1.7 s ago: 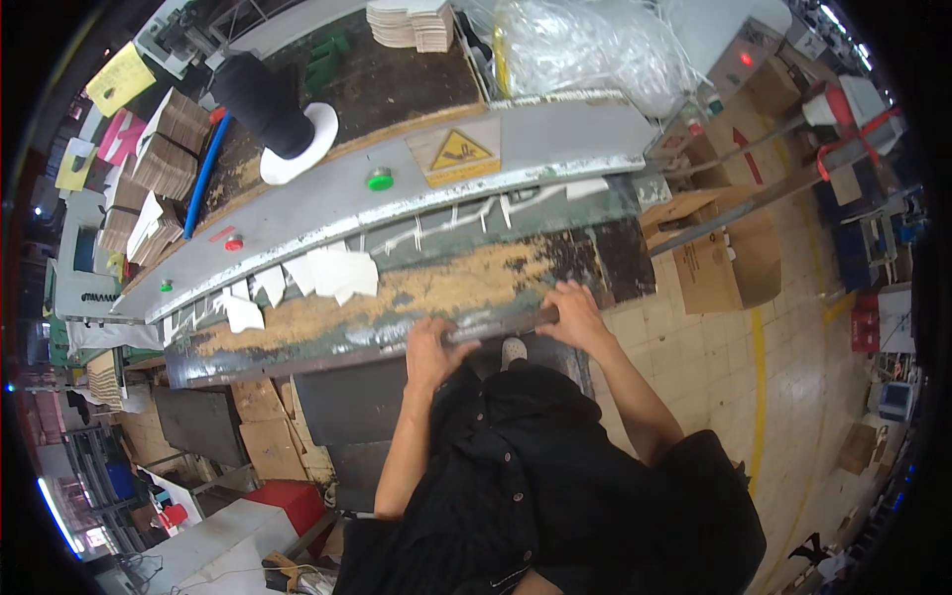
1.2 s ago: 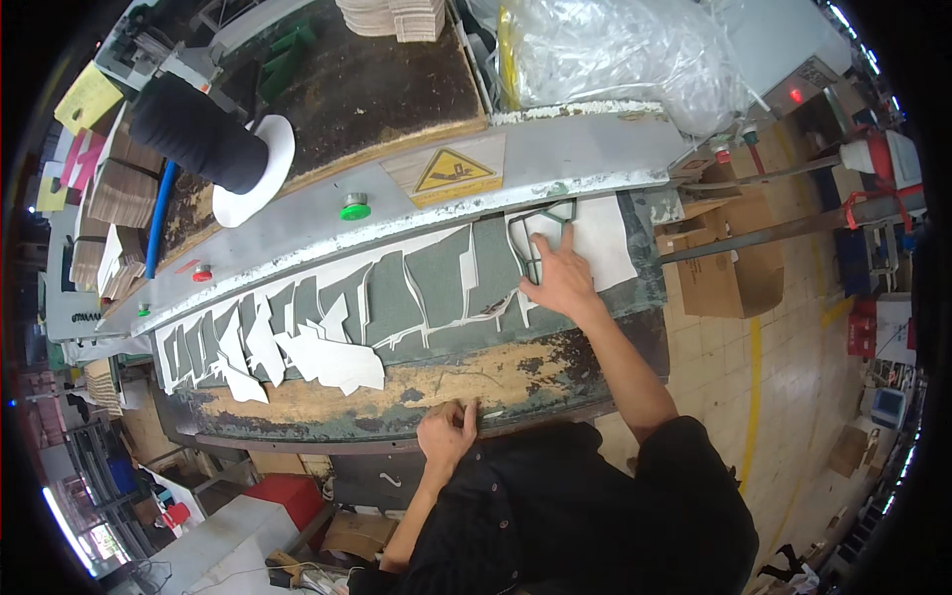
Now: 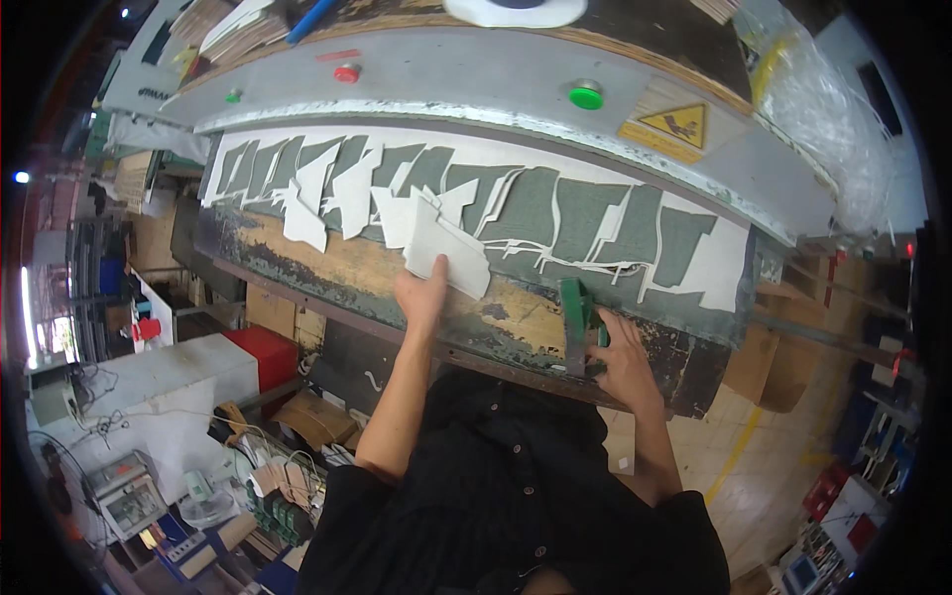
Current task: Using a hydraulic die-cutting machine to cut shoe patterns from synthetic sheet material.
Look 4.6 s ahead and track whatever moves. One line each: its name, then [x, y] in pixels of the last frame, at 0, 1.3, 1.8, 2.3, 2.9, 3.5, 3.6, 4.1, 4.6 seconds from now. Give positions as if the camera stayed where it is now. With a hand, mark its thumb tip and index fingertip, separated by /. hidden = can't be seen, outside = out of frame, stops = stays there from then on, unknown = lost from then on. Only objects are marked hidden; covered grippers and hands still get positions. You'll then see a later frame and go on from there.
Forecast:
bunch of white cut shoe pieces: [446, 254] [435, 334] [513, 319] [432, 338] [406, 338] [408, 318] [418, 311] [348, 251] [371, 252]
small stack of white cut shoe pieces: [306, 204] [306, 204] [306, 204] [306, 204] [313, 198] [338, 186] [337, 189] hidden hidden
left hand: [437, 255]/[418, 247] [422, 225]/[407, 215] [422, 225]/[410, 209] [393, 195]/[377, 172] [324, 215]/[293, 202] [347, 189]/[348, 153] [346, 191]/[342, 169] [321, 224]/[303, 170] [354, 273]/[348, 223]
right hand: [598, 372]/[589, 354] [419, 380]/[454, 290] [524, 315]/[539, 266] [456, 343]/[427, 279] [398, 340]/[406, 315] [408, 307]/[430, 293] [419, 301]/[439, 288] [367, 246]/[395, 221] [371, 266]/[431, 237]

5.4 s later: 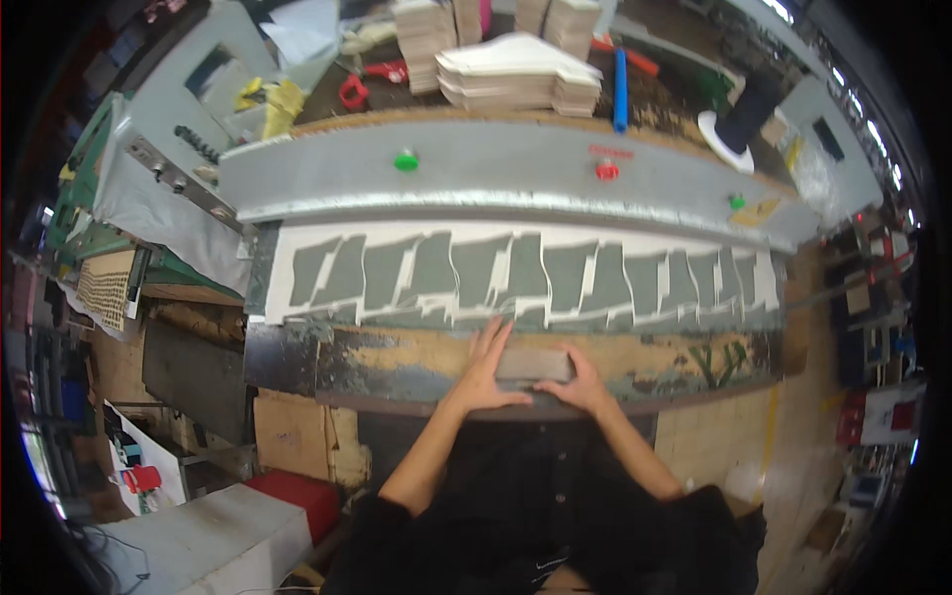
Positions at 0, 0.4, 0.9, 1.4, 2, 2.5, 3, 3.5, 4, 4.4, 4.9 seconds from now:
bunch of white cut shoe pieces: [533, 364] [539, 372] [523, 366] [533, 365] [536, 321] [515, 45] [508, 52] [506, 53] [509, 55] stops
left hand: [529, 401]/[509, 322] [527, 398]/[526, 331] [513, 388]/[493, 327] [521, 398]/[509, 333] [505, 339]/[498, 301] [475, 59]/[441, 39] [488, 92]/[430, 39] [482, 92]/[425, 53] [484, 91]/[430, 49] [492, 91]/[444, 50] [394, 47]/[436, 62]
right hand: [536, 388]/[555, 346] [523, 396]/[546, 342] [527, 413]/[552, 334] [530, 390]/[559, 328] [573, 344]/[584, 311] [544, 70]/[565, 48] [542, 87]/[567, 37] [542, 79]/[574, 52] [547, 90]/[575, 65] [551, 98]/[561, 74] [548, 98]/[555, 79]

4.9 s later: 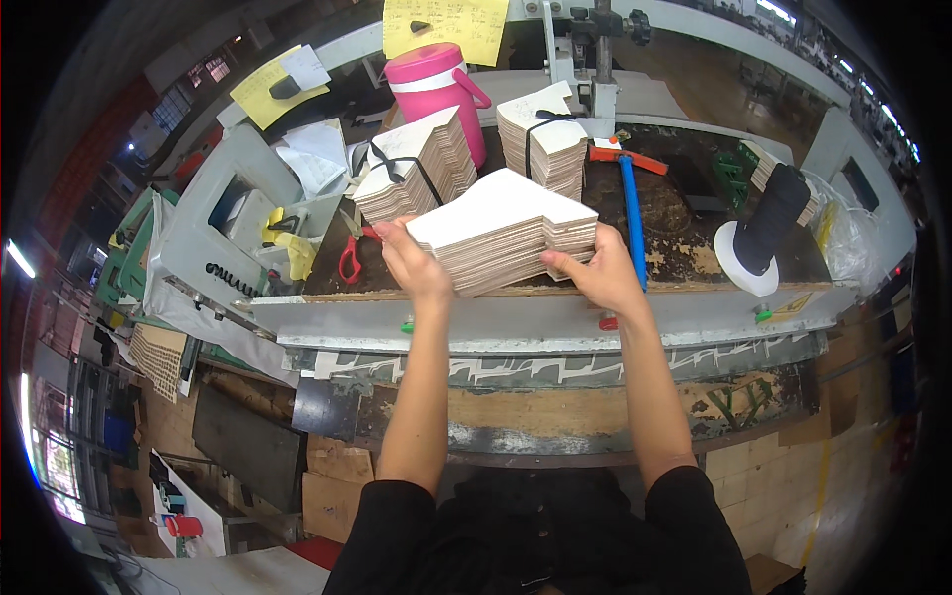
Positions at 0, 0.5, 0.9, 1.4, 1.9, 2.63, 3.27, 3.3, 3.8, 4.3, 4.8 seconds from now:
bunch of white cut shoe pieces: [501, 213] [523, 209] stops
tall untied stack of cut shoe pieces: [504, 251] [524, 245] stops
left hand: [376, 224]/[426, 223] [513, 269]/[452, 208] [506, 266]/[453, 210] [507, 262]/[457, 210] [505, 269]/[457, 211] [513, 279]/[457, 214] [502, 271]/[458, 215] [502, 270]/[459, 215] [496, 268]/[451, 211] [463, 272]/[456, 219] [464, 278]/[461, 222]
right hand: [542, 257]/[552, 225] [570, 236]/[588, 202] [559, 248]/[578, 220] [554, 245]/[570, 217] [559, 248]/[579, 210] [568, 260]/[583, 223] [567, 243]/[587, 220] [566, 244]/[587, 222] [565, 244]/[585, 220] [555, 254]/[566, 219] [562, 257]/[560, 207]

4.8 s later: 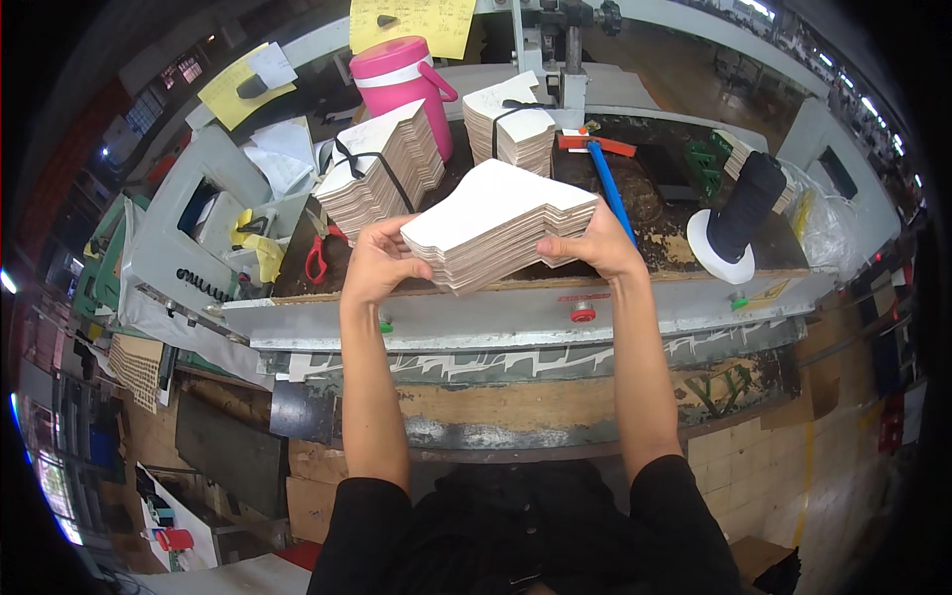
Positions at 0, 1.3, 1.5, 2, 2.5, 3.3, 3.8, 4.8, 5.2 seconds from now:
left hand: [434, 273]/[430, 217] [470, 282]/[443, 229] [471, 282]/[445, 226] [476, 275]/[440, 216] [471, 251]/[423, 198] [459, 241]/[426, 203] [459, 246]/[427, 204] [478, 288]/[414, 190] [476, 285]/[406, 189]
right hand: [532, 249]/[530, 198] [542, 253]/[546, 215] [543, 251]/[549, 212] [539, 252]/[549, 226] [554, 234]/[558, 202] [566, 229]/[563, 190] [556, 225]/[566, 191] [558, 282]/[572, 249] [552, 272]/[568, 220]

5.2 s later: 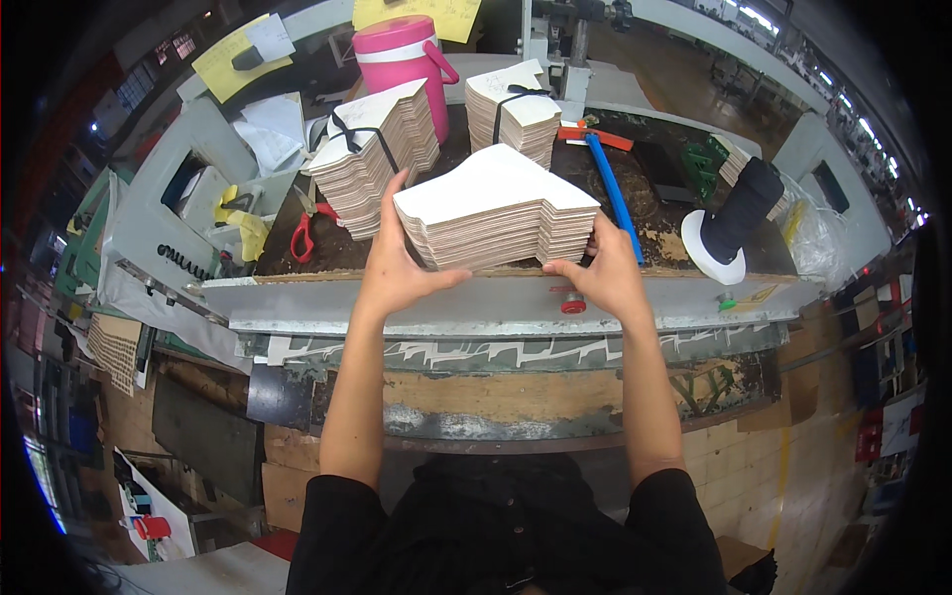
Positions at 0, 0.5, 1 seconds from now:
worn sliding cutting table with sheet: [501, 384] [501, 384] [541, 405]
left hand: [467, 272]/[400, 169] [478, 377]/[466, 353] [479, 465]/[464, 449]
right hand: [545, 262]/[564, 211] [539, 381]/[559, 363] [524, 455]/[537, 451]

